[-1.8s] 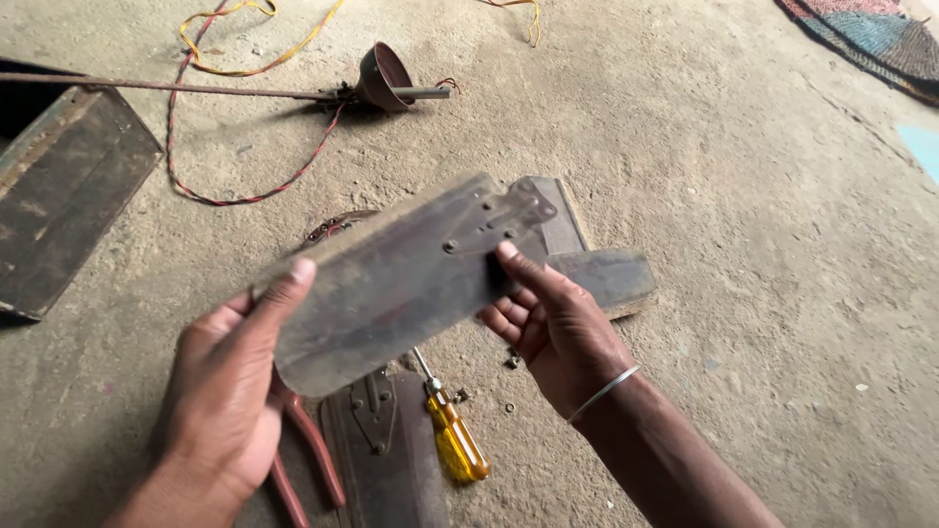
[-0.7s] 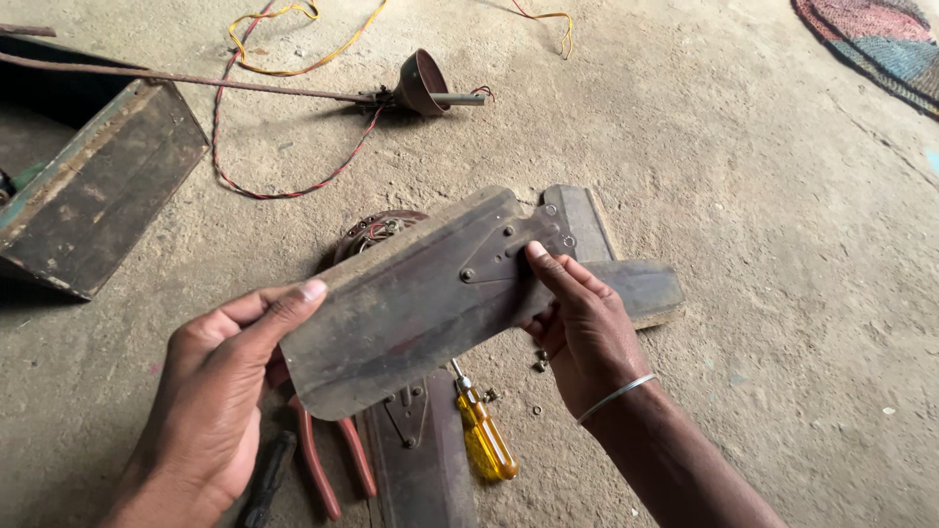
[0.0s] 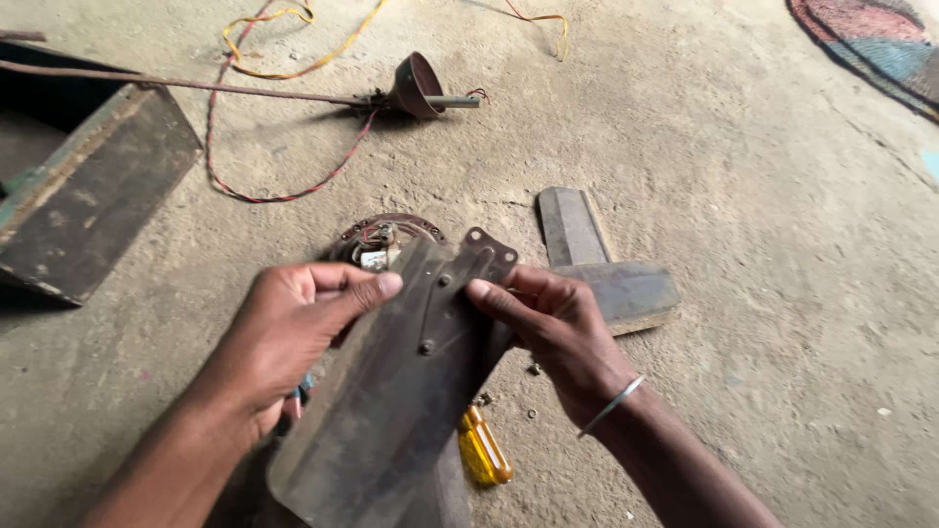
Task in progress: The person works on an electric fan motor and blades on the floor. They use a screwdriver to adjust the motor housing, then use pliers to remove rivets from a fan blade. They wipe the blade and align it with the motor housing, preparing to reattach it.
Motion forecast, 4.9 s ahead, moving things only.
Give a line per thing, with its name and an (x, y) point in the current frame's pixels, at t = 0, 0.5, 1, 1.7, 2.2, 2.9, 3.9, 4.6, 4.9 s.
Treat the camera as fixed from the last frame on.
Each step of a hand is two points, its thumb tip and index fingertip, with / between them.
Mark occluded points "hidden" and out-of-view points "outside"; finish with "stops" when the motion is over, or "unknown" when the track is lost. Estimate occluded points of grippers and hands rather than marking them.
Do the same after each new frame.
maroon metal fan blade: (399, 384) (436, 325) (466, 287) (423, 296) (418, 321) (414, 349) (417, 358) (389, 402) (403, 392)
left hand: (385, 280)/(395, 293) (381, 294)/(397, 306) (377, 322)/(370, 282) (405, 283)/(382, 320) (403, 284)/(418, 277) (411, 281)/(421, 314) (421, 301)/(421, 322) (389, 243)/(385, 300) (368, 233)/(357, 310)
right hand: (486, 294)/(470, 305) (535, 240)/(520, 237) (564, 231)/(556, 230) (486, 248)/(494, 227) (463, 277)/(461, 277) (447, 271)/(449, 264) (479, 257)/(468, 275) (436, 275)/(445, 279) (439, 264)/(450, 286)

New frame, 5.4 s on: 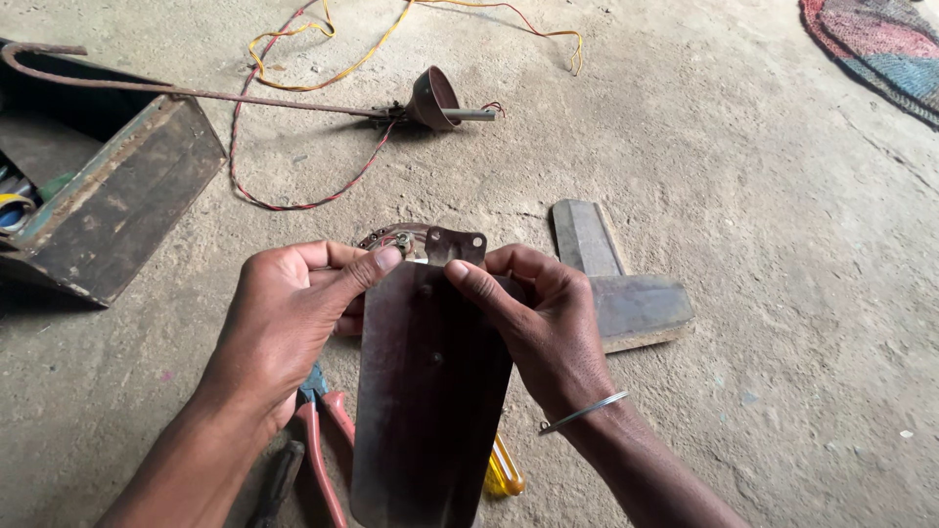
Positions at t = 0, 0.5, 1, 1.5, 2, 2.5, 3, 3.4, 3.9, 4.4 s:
maroon metal fan blade: (431, 389) (416, 382) (377, 371) (346, 374) (244, 459) (176, 492) (159, 499) (162, 493) (160, 492) (207, 457)
red-handled pliers: (323, 411) (323, 411) (323, 411) (323, 411) (323, 411) (323, 411) (249, 450) (266, 436) (279, 403) (313, 321)
left hand: (389, 260)/(386, 273) (374, 252)/(381, 263) (357, 245)/(369, 256) (349, 300)/(367, 301) (254, 380)/(273, 381) (190, 411)/(161, 450) (169, 421)/(157, 436) (166, 415)/(160, 405) (165, 389)/(156, 441) (330, 404)/(268, 415)
right hand: (458, 273)/(467, 290) (461, 264)/(464, 284) (444, 272)/(455, 304) (443, 263)/(425, 283) (394, 310)/(366, 349) (308, 434)/(337, 386) (278, 456)/(325, 385) (298, 457)/(332, 369) (318, 410)/(322, 410) (354, 355)/(383, 354)

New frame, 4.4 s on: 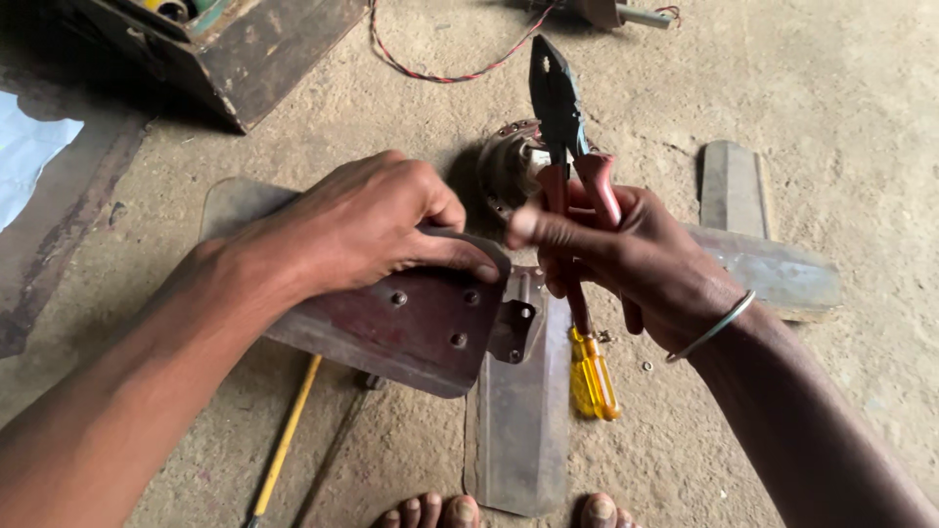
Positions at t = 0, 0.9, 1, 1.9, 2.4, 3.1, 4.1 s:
maroon metal fan blade: (359, 293) (497, 158) (512, 111) (566, 51) (546, 15) outside outside
red-handled pliers: (572, 164) (727, 162) (739, 160) (735, 169) (721, 159) (704, 179) (694, 178)
left hand: (479, 280)/(415, 273) (531, 180)/(461, 87) (521, 180)/(470, 152) (571, 198)/(557, 210) (558, 184)/(537, 158) (532, 65)/(507, 35) (537, 82)/(529, 58)
right hand: (527, 234)/(540, 245) (615, 213)/(623, 213) (622, 200)/(629, 189) (593, 217)/(588, 231) (616, 198)/(594, 233) (584, 219)/(571, 241) (589, 224)/(577, 223)

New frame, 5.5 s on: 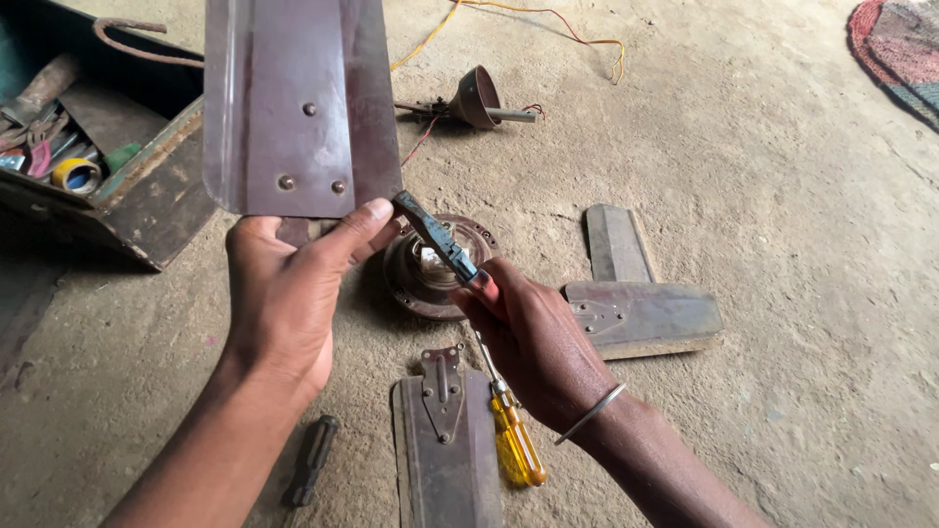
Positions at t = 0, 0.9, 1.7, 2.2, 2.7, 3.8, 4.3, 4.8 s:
maroon metal fan blade: (302, 85) (297, 86) (273, 82) (372, 144) (393, 144) (394, 162) (412, 204) (430, 201)
red-handled pliers: (472, 279) (464, 283) (461, 279) (505, 252) (512, 251) (523, 242) (536, 247) (553, 251)
left hand: (380, 211)/(357, 177) (373, 207)/(356, 174) (356, 203)/(335, 172) (428, 262)/(417, 255) (439, 267)/(435, 268) (432, 273)/(439, 269) (404, 270)/(412, 297) (365, 266)/(389, 247)
right hand: (458, 295)/(483, 302) (452, 301)/(478, 311) (444, 303)/(449, 319) (463, 273)/(470, 293) (463, 275)/(469, 283) (476, 262)/(478, 268) (490, 263)/(493, 267) (503, 267)/(507, 263)

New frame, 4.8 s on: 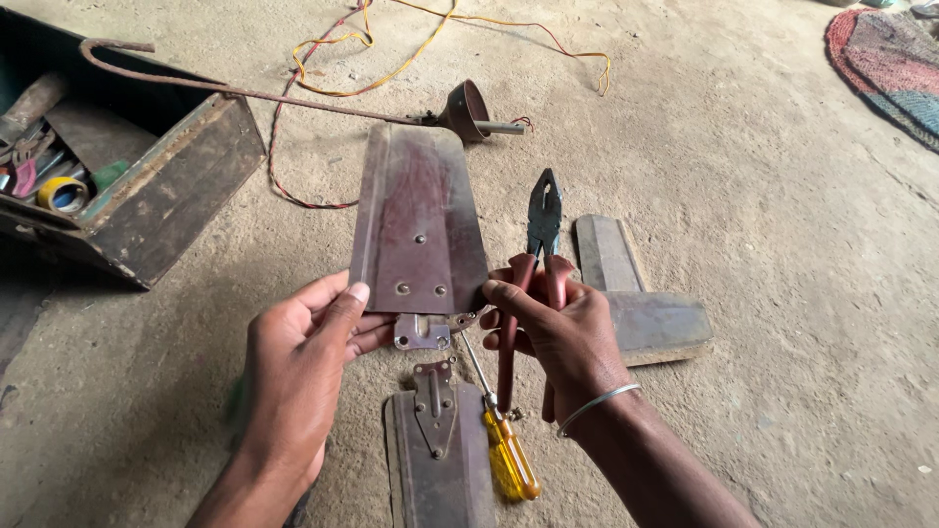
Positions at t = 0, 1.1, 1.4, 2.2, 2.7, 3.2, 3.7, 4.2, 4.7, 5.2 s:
maroon metal fan blade: (418, 223) (377, 239) (369, 238) (388, 246) (396, 245) (383, 235) (281, 187) (264, 175) stops
red-handled pliers: (540, 270) (510, 284) (511, 282) (510, 289) (502, 290) (493, 285) (435, 321) stops
left hand: (354, 290)/(378, 269) (332, 282)/(341, 264) (328, 288)/(336, 268) (384, 315)/(366, 268) (414, 336)/(396, 318) (409, 343)/(390, 327) (337, 277)/(317, 249) (332, 269)/(313, 251) (335, 272)/(318, 253) (338, 272)/(329, 258)
right hand: (491, 286)/(496, 281) (459, 330)/(476, 317) (456, 327)/(473, 317) (452, 335)/(473, 322) (445, 335)/(467, 322) (447, 326)/(459, 320) (428, 357)/(438, 377) (432, 349)/(449, 361) (432, 341)/(453, 344) (434, 342)/(457, 343)

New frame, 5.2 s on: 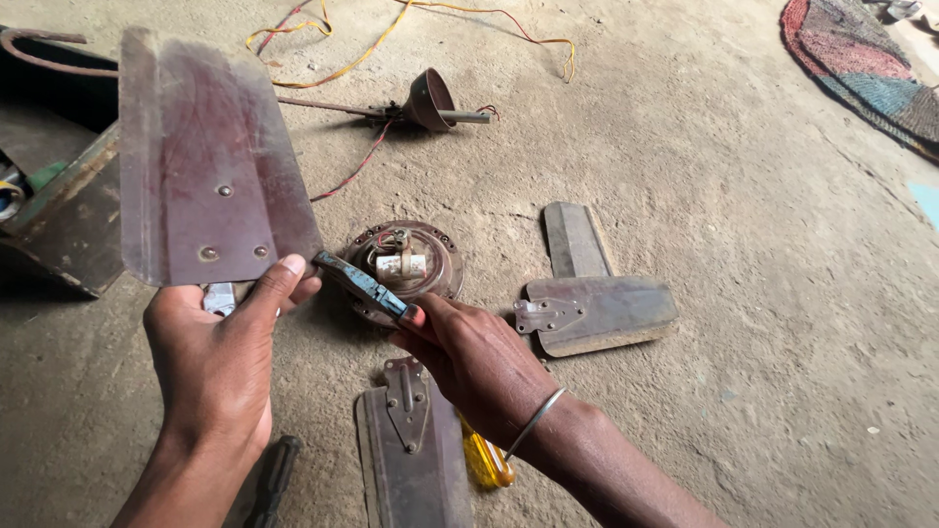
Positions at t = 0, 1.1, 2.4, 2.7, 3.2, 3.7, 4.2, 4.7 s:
maroon metal fan blade: (213, 164) (209, 155) (326, 207) (330, 207) (317, 214) (198, 165) (211, 166) (216, 163)
red-handled pliers: (402, 311) (399, 312) (457, 273) (450, 279) (451, 273) (400, 320) stops
left hand: (293, 266)/(283, 252) (292, 264)/(268, 241) (370, 320)/(367, 309) (369, 321)/(365, 321) (365, 330)/(363, 312) (285, 263)/(267, 241) (291, 267)/(272, 248) (303, 270)/(278, 238)
right hand: (398, 333)/(423, 334) (400, 335)/(427, 344) (404, 319)/(419, 292) (397, 324)/(416, 307) (403, 314)/(420, 307) (388, 355)/(401, 371) (389, 347)/(419, 360) (396, 341)/(414, 338)

